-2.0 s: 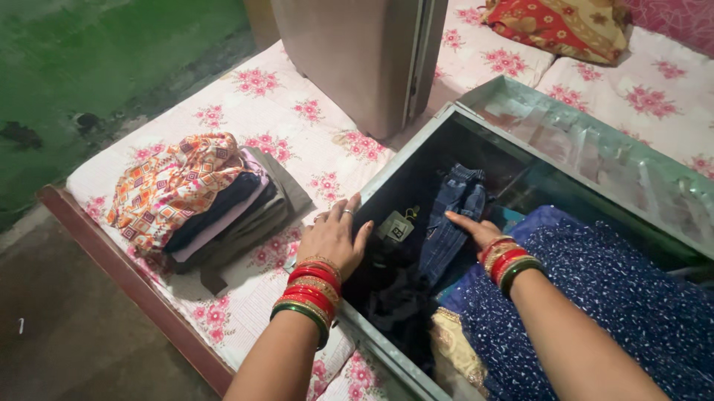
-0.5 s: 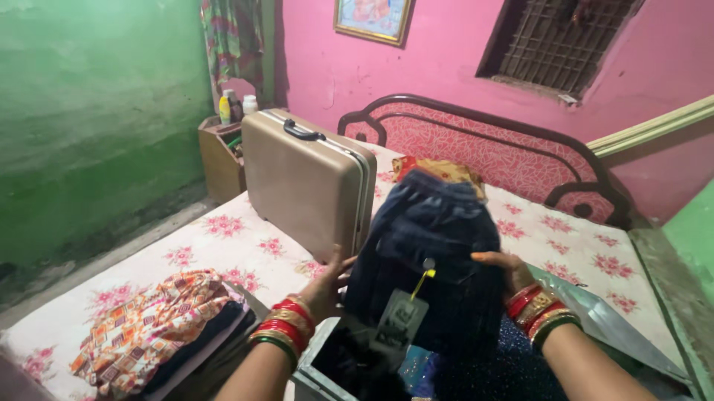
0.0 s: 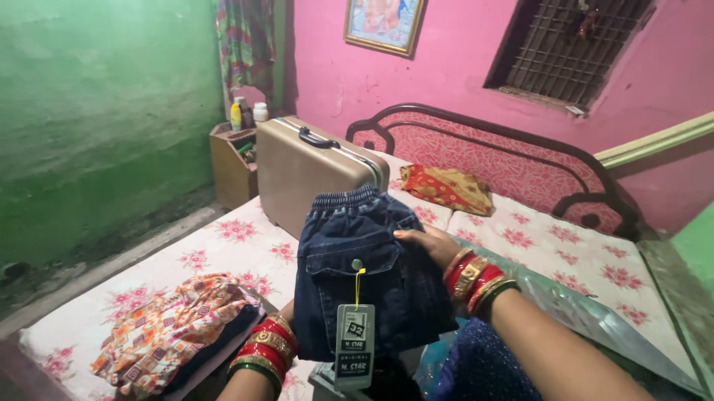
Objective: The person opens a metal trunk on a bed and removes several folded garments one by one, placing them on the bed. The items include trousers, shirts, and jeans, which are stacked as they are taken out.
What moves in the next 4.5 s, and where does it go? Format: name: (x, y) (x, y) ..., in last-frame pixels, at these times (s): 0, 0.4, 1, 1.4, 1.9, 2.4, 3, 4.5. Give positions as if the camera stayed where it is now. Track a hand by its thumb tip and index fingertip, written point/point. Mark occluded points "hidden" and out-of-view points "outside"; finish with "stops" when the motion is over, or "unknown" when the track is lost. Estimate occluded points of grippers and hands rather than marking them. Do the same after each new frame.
folded blue jeans with tag: (366, 278) (331, 288) (250, 299) (195, 309) (191, 332) (190, 318) (186, 330) (186, 330)
left hand: (334, 290)/(343, 282) (262, 277)/(297, 286) (207, 299)/(210, 294) (163, 308)/(163, 307) (169, 343)/(134, 337) (192, 327)/(189, 319) (336, 318)/(330, 307) (391, 356)/(378, 318)
right hand: (403, 234)/(393, 235) (367, 243)/(358, 241) (274, 272)/(287, 236) (236, 304)/(234, 270) (242, 334)/(236, 313) (259, 330)/(254, 310) (382, 322)/(378, 299) (472, 367)/(475, 325)

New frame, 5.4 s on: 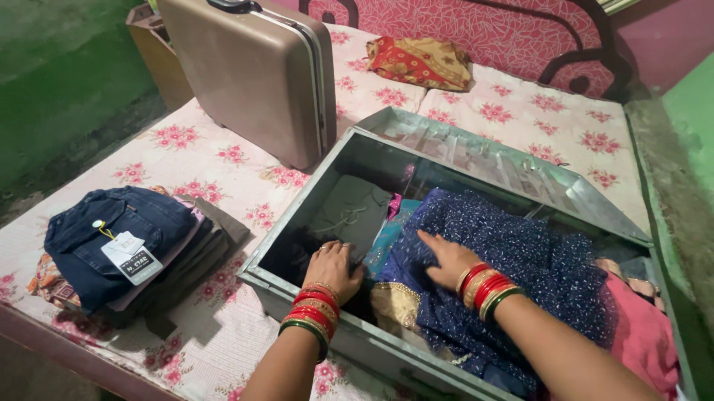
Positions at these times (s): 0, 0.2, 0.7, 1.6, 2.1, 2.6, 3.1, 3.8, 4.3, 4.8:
navy sparkly net cloth: (508, 278) (496, 286) (437, 258) (424, 277) (356, 215) (249, 186) (177, 164) (185, 112) (214, 162) (243, 195)
left hand: (362, 268)/(349, 244) (366, 265)/(351, 245) (355, 235)/(343, 228) (369, 240)/(371, 241) (295, 202)/(309, 204) (161, 173)/(187, 168) (132, 159)/(137, 144) (98, 131)/(133, 137) (135, 178)/(159, 184) (150, 179)/(173, 184)
right hand: (431, 269)/(421, 228) (453, 228)/(446, 204) (439, 193)/(436, 195) (405, 184)/(395, 190) (427, 177)/(425, 174) (293, 126)/(289, 128) (175, 123)/(184, 133) (179, 75)/(188, 68) (209, 120)/(223, 107) (222, 174)/(228, 167)

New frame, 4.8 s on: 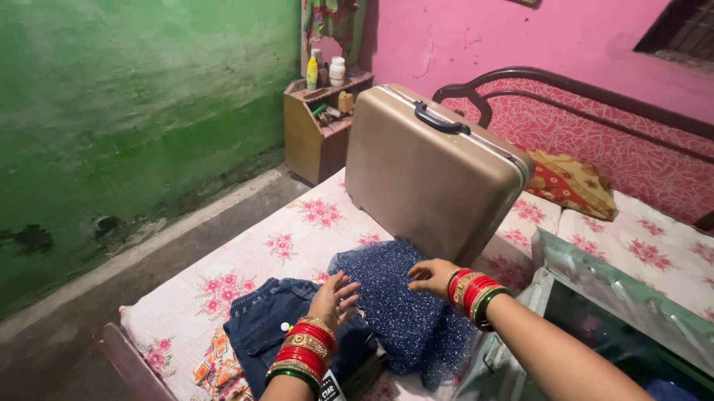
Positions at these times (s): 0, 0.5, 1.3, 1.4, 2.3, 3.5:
left hand: (338, 273)/(349, 277) (372, 275)/(381, 278) (511, 364)/(496, 354) (542, 396)/(521, 379) outside outside
right hand: (411, 286)/(411, 275) (449, 318)/(445, 303) (599, 400)/(587, 377) outside/(615, 391) outside (679, 373)/(666, 344)

